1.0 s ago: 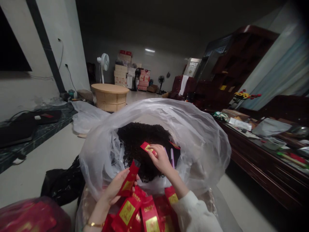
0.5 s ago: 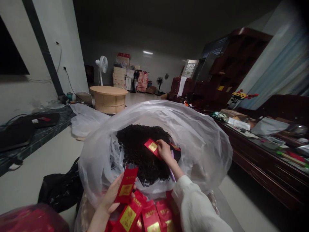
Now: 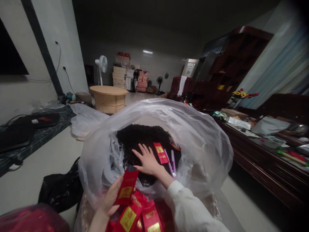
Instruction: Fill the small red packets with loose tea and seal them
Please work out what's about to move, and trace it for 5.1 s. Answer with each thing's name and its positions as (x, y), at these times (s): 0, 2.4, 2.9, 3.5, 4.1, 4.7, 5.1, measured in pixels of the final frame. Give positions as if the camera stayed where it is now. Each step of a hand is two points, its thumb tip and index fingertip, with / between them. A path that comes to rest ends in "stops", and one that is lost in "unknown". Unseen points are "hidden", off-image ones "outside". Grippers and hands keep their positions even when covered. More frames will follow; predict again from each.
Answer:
red tea packet with gold label: (127, 188) (128, 175) (140, 155) (141, 153) (132, 160) (139, 152) (137, 150)
handful of dark loose tea: hidden hidden (153, 148) (151, 138) (149, 140) (147, 135) hidden
left hand: (127, 180)/(131, 174) (129, 169)/(128, 157) (139, 160)/(143, 145) (139, 156)/(143, 147) (141, 152)/(140, 150) (143, 143)/(143, 144) (139, 140)/(140, 142)

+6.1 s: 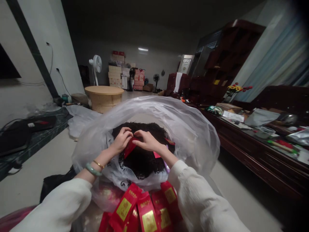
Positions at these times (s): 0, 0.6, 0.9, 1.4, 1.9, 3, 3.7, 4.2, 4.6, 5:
red tea packet with gold label: (130, 148) (133, 142) (132, 141) (134, 145) (134, 145) (128, 145) (130, 147) (130, 148) stops
handful of dark loose tea: hidden hidden hidden hidden hidden hidden hidden hidden (147, 143) (138, 132)
left hand: (131, 136)/(133, 137) (132, 142)/(130, 143) (131, 140)/(129, 143) (133, 142)/(133, 144) (132, 149)/(132, 139) (130, 147)/(128, 137) (125, 143)/(126, 145) unknown
right hand: (133, 142)/(132, 137) (135, 140)/(134, 138) (134, 144)/(136, 142) (135, 147)/(138, 149) (133, 140)/(135, 145) (130, 166)/(131, 149) (134, 162)/(136, 154) (142, 146)/(143, 146) (151, 135)/(146, 138) (142, 122)/(137, 123)

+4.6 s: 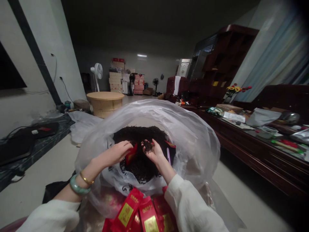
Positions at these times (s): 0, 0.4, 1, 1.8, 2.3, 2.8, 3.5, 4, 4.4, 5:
handful of dark loose tea: (148, 146) (138, 135) hidden hidden hidden hidden hidden hidden hidden hidden
left hand: (129, 150)/(133, 152) (133, 148)/(136, 150) (128, 147)/(128, 147) (135, 154)/(133, 151) (134, 152)/(132, 144) unknown
right hand: (151, 138)/(147, 141) (142, 125)/(137, 127) (131, 145)/(131, 147) (137, 141)/(133, 140) (135, 148)/(134, 146) (135, 150)/(134, 150) (137, 157)/(138, 154) (135, 156)/(139, 151) (136, 153)/(136, 147) (136, 156)/(138, 150)

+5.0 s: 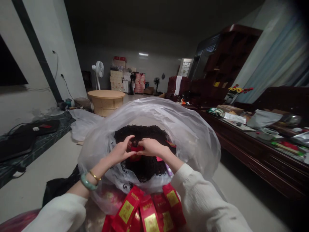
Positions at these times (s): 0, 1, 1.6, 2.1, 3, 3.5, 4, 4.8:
red tea packet with gold label: (136, 151) (137, 152) (135, 150) (136, 151) (134, 154) (135, 156) (137, 164) (135, 162)
left hand: (135, 152)/(136, 140) (141, 155)/(138, 153) (140, 154)/(137, 149) (140, 156)/(138, 152) (129, 146)/(138, 150) (130, 143)/(140, 150) (132, 147)/(145, 156) (142, 168)/(139, 154)
right hand: (137, 154)/(139, 148) (139, 148)/(140, 148) (134, 150)/(134, 146) (135, 149)/(135, 149) (145, 133)/(143, 132) (134, 147)/(139, 148) (133, 147)/(141, 149) (140, 152)/(143, 157)

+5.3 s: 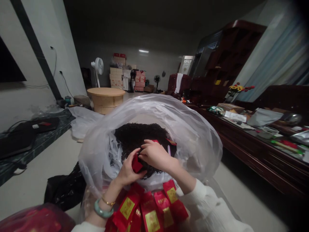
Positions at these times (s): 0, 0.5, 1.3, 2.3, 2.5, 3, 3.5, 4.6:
left hand: (144, 171)/(140, 149) (142, 167)/(141, 149) (138, 156)/(137, 155) (132, 161)/(133, 158) (134, 163)/(135, 160) (135, 154)/(137, 151) (136, 154)/(133, 157) (140, 151)/(139, 150)

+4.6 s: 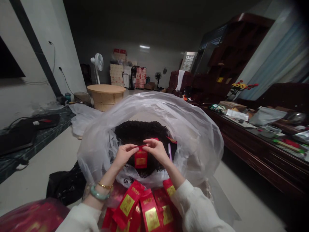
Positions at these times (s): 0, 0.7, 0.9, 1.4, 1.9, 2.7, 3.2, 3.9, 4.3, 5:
red tea packet with gold label: (141, 157) (140, 162) (139, 160) (136, 161) (136, 162) (136, 162) (137, 160) (136, 159) (137, 159) (137, 162)
left hand: (140, 149)/(139, 148) (145, 158)/(145, 154) (143, 159)/(142, 156) (138, 160)/(139, 154) (135, 157)/(134, 157) (135, 157)/(134, 160) (135, 156)/(137, 149) (135, 154)/(137, 149) (135, 152)/(136, 152) (140, 154)/(140, 152)
right hand: (142, 148)/(143, 145) (141, 151)/(143, 149) (142, 155)/(143, 150) (139, 160)/(139, 159) (139, 158)/(138, 157) (139, 156)/(142, 158) (139, 155)/(135, 153) (136, 156)/(137, 156) (138, 155)/(137, 152) (137, 149)/(139, 150)

